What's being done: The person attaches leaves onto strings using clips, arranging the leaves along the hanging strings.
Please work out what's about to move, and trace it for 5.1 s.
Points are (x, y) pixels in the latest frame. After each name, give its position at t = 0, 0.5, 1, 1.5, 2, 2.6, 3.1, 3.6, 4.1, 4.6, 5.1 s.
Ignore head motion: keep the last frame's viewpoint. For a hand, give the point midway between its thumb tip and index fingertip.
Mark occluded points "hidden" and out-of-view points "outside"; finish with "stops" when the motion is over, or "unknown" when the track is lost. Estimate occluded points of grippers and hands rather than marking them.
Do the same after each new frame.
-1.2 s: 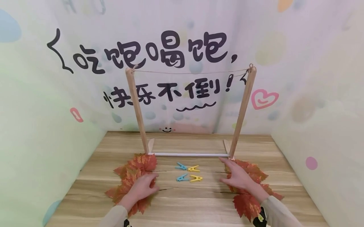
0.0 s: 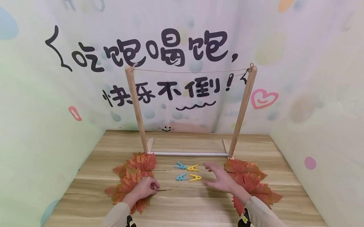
red-orange maple leaf: (127, 194) (129, 195) (134, 197) (136, 196) (138, 194) (140, 186) (143, 175) (148, 159) (153, 142) (155, 132) (157, 127)
yellow clothespin: (195, 178) (195, 178) (195, 178) (195, 178) (194, 178) (195, 177) (198, 170) (197, 158) (199, 148) (197, 139) (195, 129)
left hand: (158, 190) (158, 186) (158, 181) (158, 176) (158, 173) (156, 162) (157, 151) (156, 135) (156, 119) (156, 110) (157, 104)
right hand: (203, 173) (198, 176) (195, 177) (191, 177) (189, 178) (191, 177) (191, 170) (194, 159) (196, 147) (196, 139) (195, 128)

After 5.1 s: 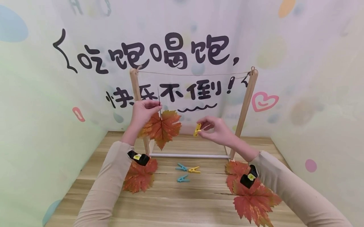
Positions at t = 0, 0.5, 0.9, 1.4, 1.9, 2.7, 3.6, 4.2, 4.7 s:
red-orange maple leaf: (161, 127) (160, 121) (159, 115) stops
yellow clothespin: (197, 130) (194, 124) (189, 116) (183, 92) (173, 75) (164, 70) (161, 70) stops
left hand: (160, 105) (159, 98) (157, 91) stops
right hand: (197, 129) (194, 123) (190, 114) (186, 90) (176, 73) (168, 68) (164, 67) (166, 67) (173, 69)

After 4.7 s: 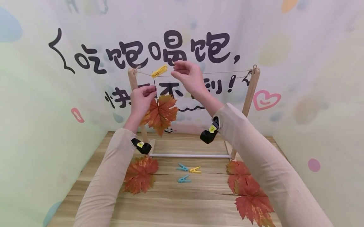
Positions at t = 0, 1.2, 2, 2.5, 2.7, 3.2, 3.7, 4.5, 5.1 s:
red-orange maple leaf: (140, 175) (140, 175) (140, 175) (140, 175) (140, 175) (140, 175) (140, 175) (136, 173) (141, 182)
left hand: (156, 89) (158, 115) (158, 142) (160, 156) (161, 161) (164, 168) (165, 173) (163, 169) (162, 168)
right hand: (173, 68) (206, 114) (204, 146) (204, 154) (203, 157) (201, 163) (200, 165) (197, 168) (197, 170)

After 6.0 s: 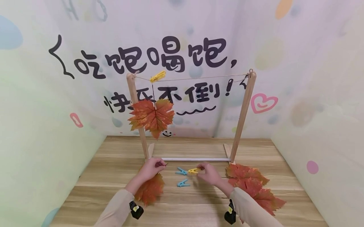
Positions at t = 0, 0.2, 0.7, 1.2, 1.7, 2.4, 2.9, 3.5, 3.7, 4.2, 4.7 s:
red-orange maple leaf: (149, 189) (153, 184) (166, 171) (175, 157) (181, 149) (183, 136) (181, 125) (181, 120) stops
yellow clothespin: (194, 171) (195, 167) (198, 161) (203, 148) (206, 132) (203, 113) (203, 105) (202, 99) (200, 97) (192, 88) (192, 75)
left hand: (165, 166) (167, 162) (174, 150) (177, 138) (181, 129) (182, 111) (182, 99) (181, 94) (180, 92) stops
right hand: (196, 171) (197, 167) (200, 159) (205, 148) (209, 130) (206, 112) (206, 103) (205, 97) (203, 94) (196, 85) (195, 72)

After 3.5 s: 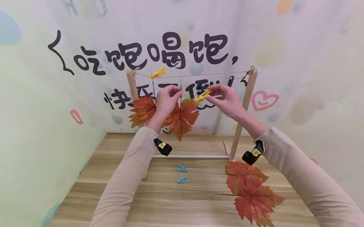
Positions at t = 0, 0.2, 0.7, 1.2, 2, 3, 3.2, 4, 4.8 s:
yellow clothespin: (202, 96) (201, 94) (193, 85) (193, 72) (188, 70) (185, 74) stops
left hand: (182, 90) (181, 88) (180, 87) (181, 87) (181, 86) (180, 88) (180, 88) (177, 91) (178, 102)
right hand: (206, 94) (204, 91) (197, 81) (196, 69) (191, 66) (188, 70) (188, 70) (203, 77) (213, 107)

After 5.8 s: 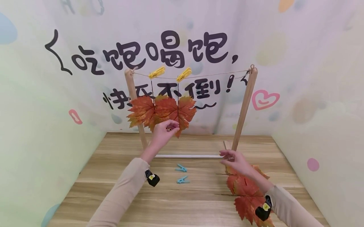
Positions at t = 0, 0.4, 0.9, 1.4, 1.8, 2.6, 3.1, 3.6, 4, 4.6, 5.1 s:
large red maple leaf: (251, 201) (251, 201) (251, 201) (251, 201) (256, 198) (254, 203) (249, 198) (246, 197) (245, 193) (240, 184) (236, 180)
blue clothespin: (183, 180) (183, 180) (183, 180) (183, 180) (183, 180) (183, 180) (185, 178) (185, 179) (183, 171) (182, 157) (180, 148)
left hand: (178, 127) (179, 137) (183, 149) (185, 160) (183, 168) (185, 176) (188, 178) (188, 179) (186, 171) (185, 157) (182, 148)
right hand: (219, 157) (220, 170) (220, 185) (223, 194) (224, 195) (225, 188) (222, 180) (219, 180) (217, 175) (212, 162) (212, 149)

